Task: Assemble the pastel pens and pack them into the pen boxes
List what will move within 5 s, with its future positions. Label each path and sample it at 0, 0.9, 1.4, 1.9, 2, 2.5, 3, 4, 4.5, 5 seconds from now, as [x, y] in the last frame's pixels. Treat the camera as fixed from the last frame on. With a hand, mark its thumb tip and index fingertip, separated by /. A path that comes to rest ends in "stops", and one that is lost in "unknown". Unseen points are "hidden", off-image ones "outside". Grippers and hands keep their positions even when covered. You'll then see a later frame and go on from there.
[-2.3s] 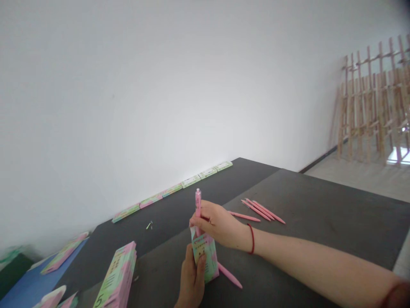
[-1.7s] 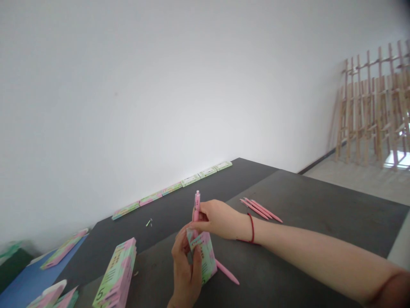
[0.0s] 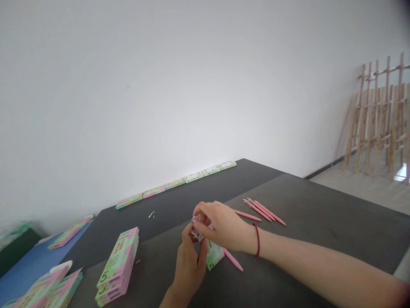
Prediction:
pastel green and pink pen box: [210, 250] [203, 235] [203, 239] [208, 245] [208, 245] [208, 243] [211, 244] [212, 244] [215, 250] [218, 256]
pink pen: [232, 258] [223, 246] [214, 229] [202, 208] [203, 212] hidden hidden hidden hidden hidden
left hand: [202, 240]/[197, 224] [197, 234]/[186, 218] [196, 233]/[187, 219] [199, 237]/[192, 222] [198, 236]/[192, 222] [199, 237]/[193, 224] [196, 240]/[199, 222] unknown
right hand: [195, 226]/[196, 220] [226, 260]/[230, 250] unknown

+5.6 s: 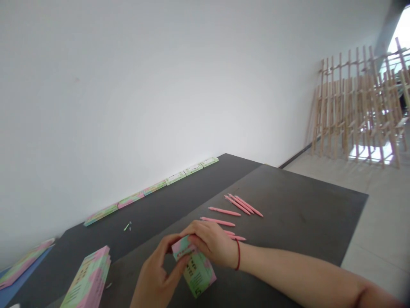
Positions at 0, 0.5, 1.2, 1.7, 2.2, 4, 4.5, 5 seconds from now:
pastel green and pink pen box: [195, 267] [187, 257] [184, 261] [181, 262] [182, 256] [107, 286] stops
pastel green and pink pen box: outside outside outside outside outside hidden hidden [182, 242]
left hand: [184, 254]/[182, 241] [186, 251]/[184, 247] [175, 256]/[181, 242] [170, 254]/[177, 244] [179, 253]/[167, 235] unknown
right hand: [189, 239]/[180, 239] [187, 237]/[183, 235] [185, 248]/[176, 239] [187, 247]/[175, 238] [192, 242]/[179, 229] [191, 244]/[180, 236] [203, 221]/[205, 218] [201, 221]/[202, 222]

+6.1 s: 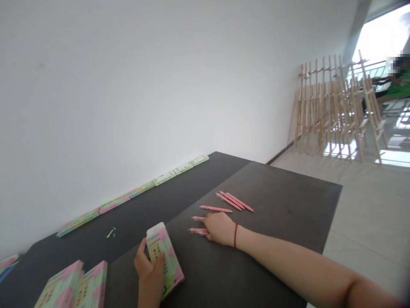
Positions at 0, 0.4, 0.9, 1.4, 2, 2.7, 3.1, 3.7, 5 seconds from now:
pastel green and pink pen box: [165, 261] [173, 261] [174, 272] [164, 264] [172, 270] [165, 262] [167, 270] [169, 272] [169, 281]
bunch of pink pens: [202, 232] [199, 230] [201, 252] [203, 272] [203, 251] [182, 245] [190, 253] hidden [150, 254]
left hand: [159, 248]/[144, 239] [167, 249]/[148, 239] [171, 250]/[164, 234] [182, 249]/[189, 241] [166, 252]/[161, 241] [166, 255]/[169, 234] [164, 253]/[168, 241] [166, 251]/[170, 235] [174, 253]/[174, 234]
right hand: [207, 235]/[202, 227] [207, 234]/[204, 227] [189, 244]/[193, 255] [182, 254]/[190, 268] [186, 244]/[188, 243] [181, 251]/[185, 242] [186, 256]/[189, 248] [148, 203]/[153, 224] [171, 245]/[174, 236]

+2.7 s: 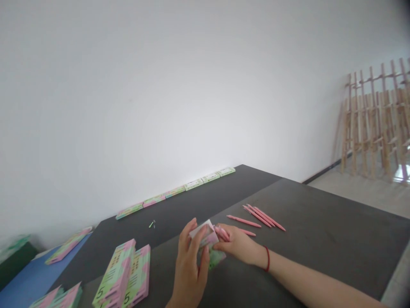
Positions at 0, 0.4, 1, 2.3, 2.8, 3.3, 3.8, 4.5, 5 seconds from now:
pastel green and pink pen box: [211, 246] [212, 251] [214, 252] [215, 257] [216, 257] [218, 254] [218, 256] [212, 249] [213, 249]
bunch of pink pens: [225, 235] [230, 243] [206, 216] [213, 226] [214, 231] [215, 230] [216, 236] [217, 245] [219, 248]
pink pen: [244, 231] [244, 231] [244, 231] [244, 231] [244, 231] [244, 231] [237, 228] [232, 226] [239, 207]
left hand: [203, 247]/[206, 230] [202, 245]/[203, 236] [203, 244]/[205, 232] [208, 247]/[209, 232] [209, 248]/[208, 231] [210, 249]/[208, 231] [211, 249]/[208, 233] [210, 253]/[212, 234] [212, 256]/[214, 237]
right hand: [214, 249]/[217, 242] [218, 255]/[220, 248] [198, 200]/[198, 217] [209, 239]/[210, 232] [214, 237]/[206, 233] [209, 231]/[207, 226] [213, 243]/[210, 237] [236, 230]/[233, 223] [233, 213]/[233, 214]

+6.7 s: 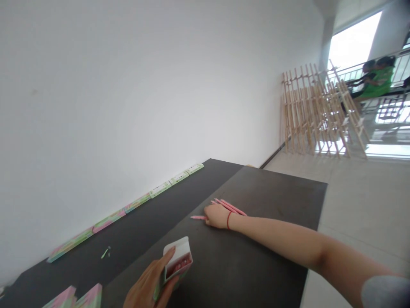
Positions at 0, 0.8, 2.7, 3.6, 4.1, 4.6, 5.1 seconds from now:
pastel green and pink pen box: [176, 264] [179, 276] [177, 277] [180, 286] [179, 278] [181, 282] [183, 287]
pink pen: [201, 217] [178, 237] hidden hidden hidden hidden hidden
pink pen: [222, 211] [222, 211] [192, 207] [167, 253] hidden hidden hidden
left hand: [174, 277]/[175, 251] [173, 277]/[174, 253] [170, 277]/[170, 250] [175, 277]/[174, 255] [172, 273]/[169, 249] [168, 271]/[165, 263] [172, 280]/[172, 268]
right hand: [204, 220]/[207, 218] [182, 247]/[181, 250] [191, 205]/[195, 209] [170, 263]/[173, 261] [179, 238]/[171, 232] [173, 243]/[163, 242] [177, 257]/[156, 267]

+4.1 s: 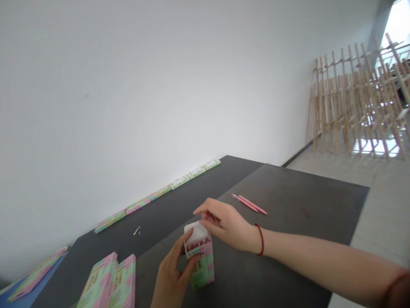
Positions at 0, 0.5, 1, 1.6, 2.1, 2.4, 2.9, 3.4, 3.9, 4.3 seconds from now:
pastel green and pink pen box: [201, 259] [203, 263] [206, 266] [205, 265] [205, 267] [205, 268] [207, 271] [207, 267] [208, 269] [204, 267]
left hand: [195, 253]/[191, 233] [191, 251]/[188, 245] [195, 260]/[194, 250] [192, 251]/[191, 243] [189, 255]/[194, 247] [189, 258]/[194, 252] [195, 267]/[199, 254] [191, 261]/[198, 249] [196, 260]/[204, 249] [191, 252]/[201, 242]
right hand: [203, 224]/[195, 218] [196, 228]/[187, 226] [201, 240]/[183, 246] [205, 244]/[185, 240] [206, 243]/[188, 243] [207, 248]/[188, 247] [212, 255]/[194, 250] [208, 256]/[200, 241] [204, 263]/[193, 231] [201, 271]/[194, 258]

